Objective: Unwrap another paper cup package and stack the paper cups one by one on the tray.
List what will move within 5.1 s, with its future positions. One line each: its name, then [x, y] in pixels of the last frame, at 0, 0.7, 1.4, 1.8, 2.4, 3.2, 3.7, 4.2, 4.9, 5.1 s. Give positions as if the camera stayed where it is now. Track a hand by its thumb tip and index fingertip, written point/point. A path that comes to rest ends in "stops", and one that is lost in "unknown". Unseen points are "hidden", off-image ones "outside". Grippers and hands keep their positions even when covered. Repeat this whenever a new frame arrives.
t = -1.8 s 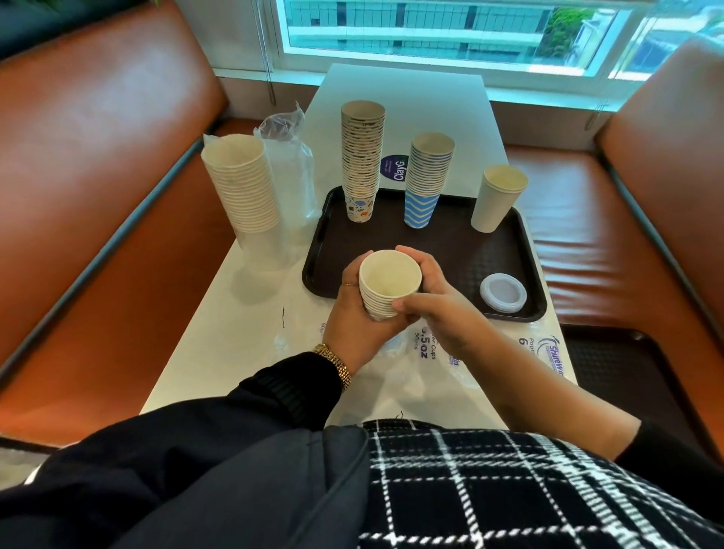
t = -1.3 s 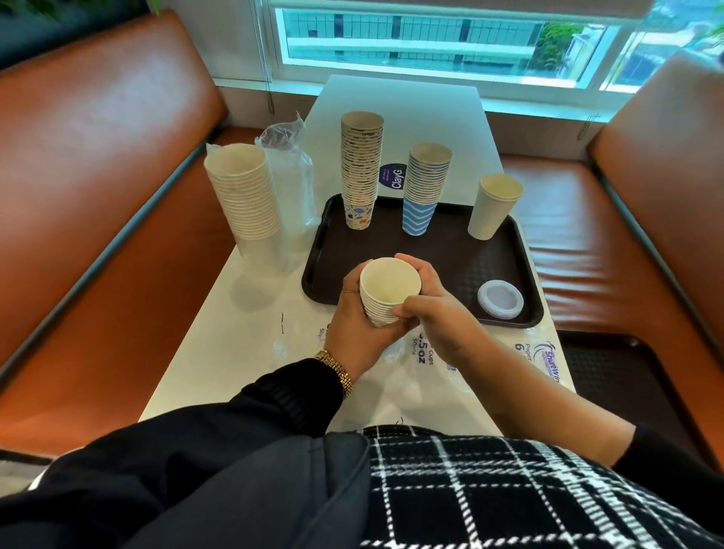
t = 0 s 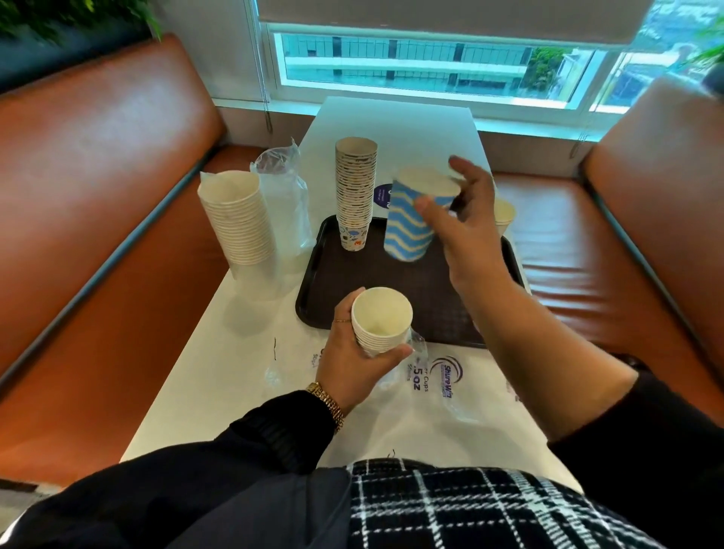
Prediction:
short stack of blue wavy-striped paper cups: [381, 324] [382, 321] [380, 325] [380, 327] [376, 339] [382, 322] [381, 323] [378, 326] [376, 338] [377, 339]
blue wavy-striped paper cup: [417, 213] [423, 181] hidden hidden hidden hidden hidden hidden hidden hidden
blue wavy-striped paper cup: hidden hidden [382, 317] [382, 320] [385, 306] [423, 170] [423, 178] hidden hidden hidden
right hand: [415, 201]/[449, 164] [418, 192]/[454, 167] [378, 325]/[389, 290] [378, 348]/[388, 293] [370, 320]/[399, 248] [407, 167]/[445, 138] [409, 229]/[439, 204] [375, 334]/[372, 319] [371, 330]/[388, 323] [365, 349]/[384, 330]

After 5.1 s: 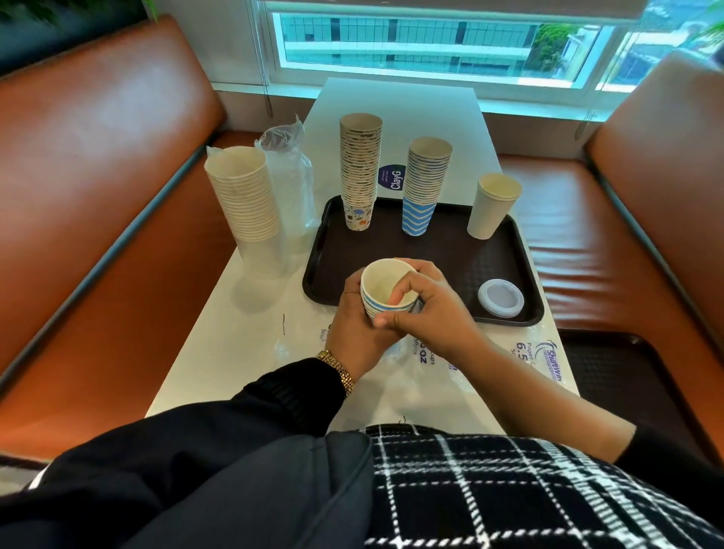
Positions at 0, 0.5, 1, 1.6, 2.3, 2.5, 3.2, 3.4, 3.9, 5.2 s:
blue wavy-striped paper cup: [389, 288] [391, 277] [437, 122] [430, 150] hidden hidden hidden hidden hidden hidden
blue wavy-striped paper cup: hidden hidden hidden hidden [386, 295] [386, 295] [391, 285] [392, 284] [451, 93] [435, 143]
right hand: [373, 320]/[391, 301] [372, 307]/[400, 232] [421, 129]/[462, 90] [430, 166]/[472, 142] [380, 309]/[379, 299] [378, 321]/[382, 310] [381, 306]/[401, 253] [377, 302]/[409, 236] [430, 90]/[483, 52] [392, 317]/[390, 309]

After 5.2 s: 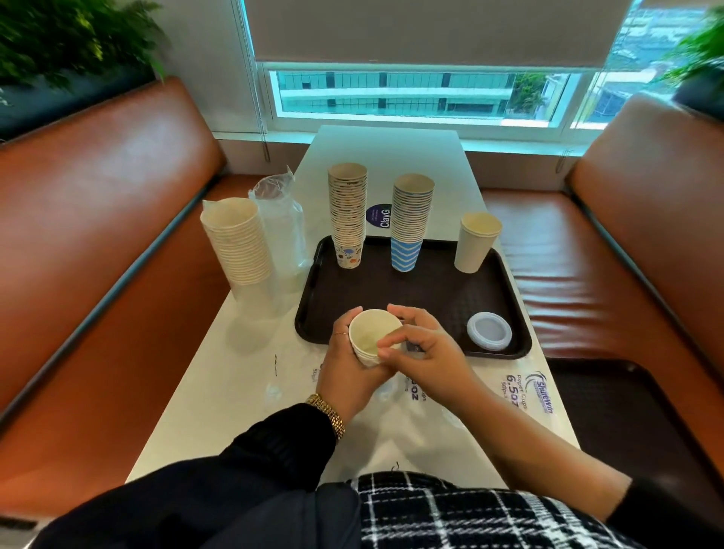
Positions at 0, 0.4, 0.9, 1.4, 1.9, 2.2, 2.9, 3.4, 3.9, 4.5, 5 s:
short stack of blue wavy-striped paper cups: [373, 340] [374, 341] [372, 355] [377, 342] [378, 339] [377, 339] [373, 342] [372, 343] [372, 345] [375, 349] [376, 343]
blue wavy-striped paper cup: [374, 335] [375, 336] [379, 327] [412, 240] [421, 155] [413, 188] hidden hidden hidden hidden hidden
blue wavy-striped paper cup: hidden hidden hidden hidden hidden hidden [374, 337] [373, 338] [374, 337] [387, 286] [421, 142]
right hand: [380, 356]/[377, 348] [377, 363]/[377, 352] [375, 354]/[390, 297] [402, 249]/[435, 205] [404, 154]/[443, 127] [409, 211]/[450, 180] [370, 346]/[368, 343] [377, 362]/[377, 359] [373, 365]/[378, 358] [374, 296]/[410, 236] [403, 137]/[443, 113]

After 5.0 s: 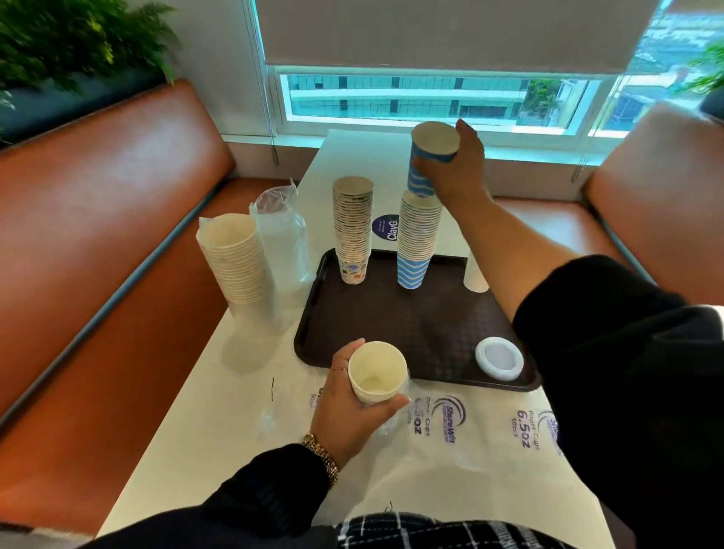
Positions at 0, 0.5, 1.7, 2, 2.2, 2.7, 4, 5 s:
short stack of blue wavy-striped paper cups: [377, 374] [377, 372] [375, 375] [372, 389] [373, 389] [377, 374] [377, 374] [371, 389]
blue wavy-striped paper cup: [431, 158] [421, 203] hidden hidden hidden hidden hidden hidden
blue wavy-striped paper cup: hidden hidden [377, 368] [378, 360] [379, 363] [419, 214] [420, 203] hidden
right hand: [411, 154]/[455, 127] [407, 227]/[448, 187] [376, 394]/[377, 393] [371, 379]/[378, 363] [363, 390]/[386, 319] [397, 213]/[447, 166] [379, 342]/[374, 326] [376, 387]/[377, 374]

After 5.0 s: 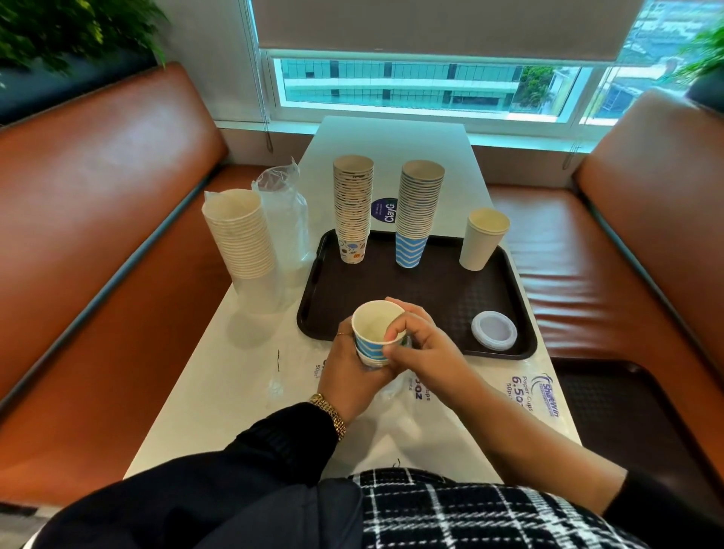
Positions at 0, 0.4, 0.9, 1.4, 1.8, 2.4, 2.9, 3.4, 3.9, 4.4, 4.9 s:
short stack of blue wavy-striped paper cups: [374, 355] [375, 356] [380, 343] [380, 342] [381, 343] [380, 349] [376, 362] [382, 348] stops
blue wavy-striped paper cup: [377, 331] [386, 317] [438, 124] [422, 174] [422, 174] hidden hidden hidden hidden hidden hidden
blue wavy-striped paper cup: hidden hidden hidden hidden [381, 339] [382, 340] [382, 336] [403, 270] [437, 129] [421, 172] [421, 172]
left hand: [410, 366]/[372, 316] [411, 368]/[371, 318] [410, 369]/[370, 317] [409, 368]/[370, 317] [411, 369]/[370, 315] [404, 374]/[374, 327] [406, 370]/[371, 324] [403, 376]/[374, 330] stops
right hand: [380, 352]/[381, 340] [373, 328]/[403, 261] [424, 128]/[465, 95] [422, 184]/[462, 163] [395, 277]/[403, 255] [373, 372]/[387, 313] [374, 360]/[388, 312] [389, 278]/[410, 247] [414, 122]/[437, 119] [410, 204]/[455, 188] [365, 359]/[375, 306]

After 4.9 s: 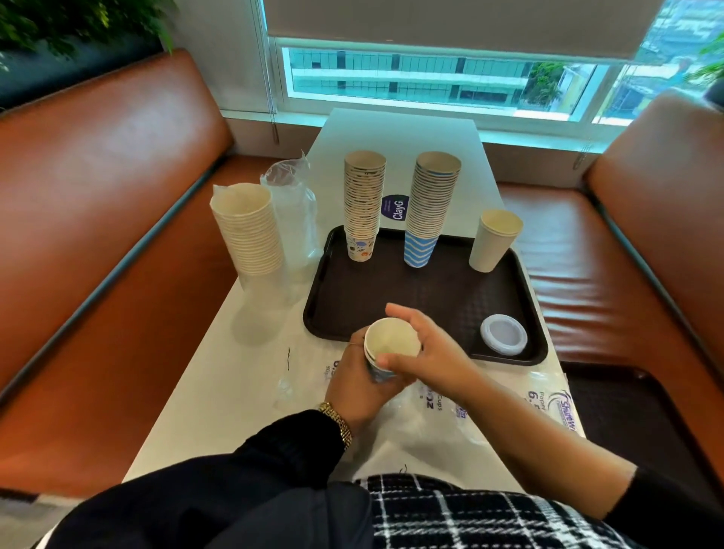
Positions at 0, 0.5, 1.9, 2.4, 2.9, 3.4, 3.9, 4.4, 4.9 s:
blue wavy-striped paper cup: [391, 344] [392, 346] [448, 123] [439, 153] [442, 165] [442, 165] hidden hidden hidden
blue wavy-striped paper cup: hidden hidden [391, 351] [392, 350] [391, 349] [391, 351] [407, 295] [458, 127] [443, 163]
right hand: [374, 363]/[385, 307] [379, 373]/[392, 309] [427, 110]/[469, 86] [419, 149]/[457, 127] [439, 191]/[481, 160] [389, 376]/[401, 319] [396, 302]/[422, 252] [445, 115]/[484, 91] [429, 189]/[471, 145]

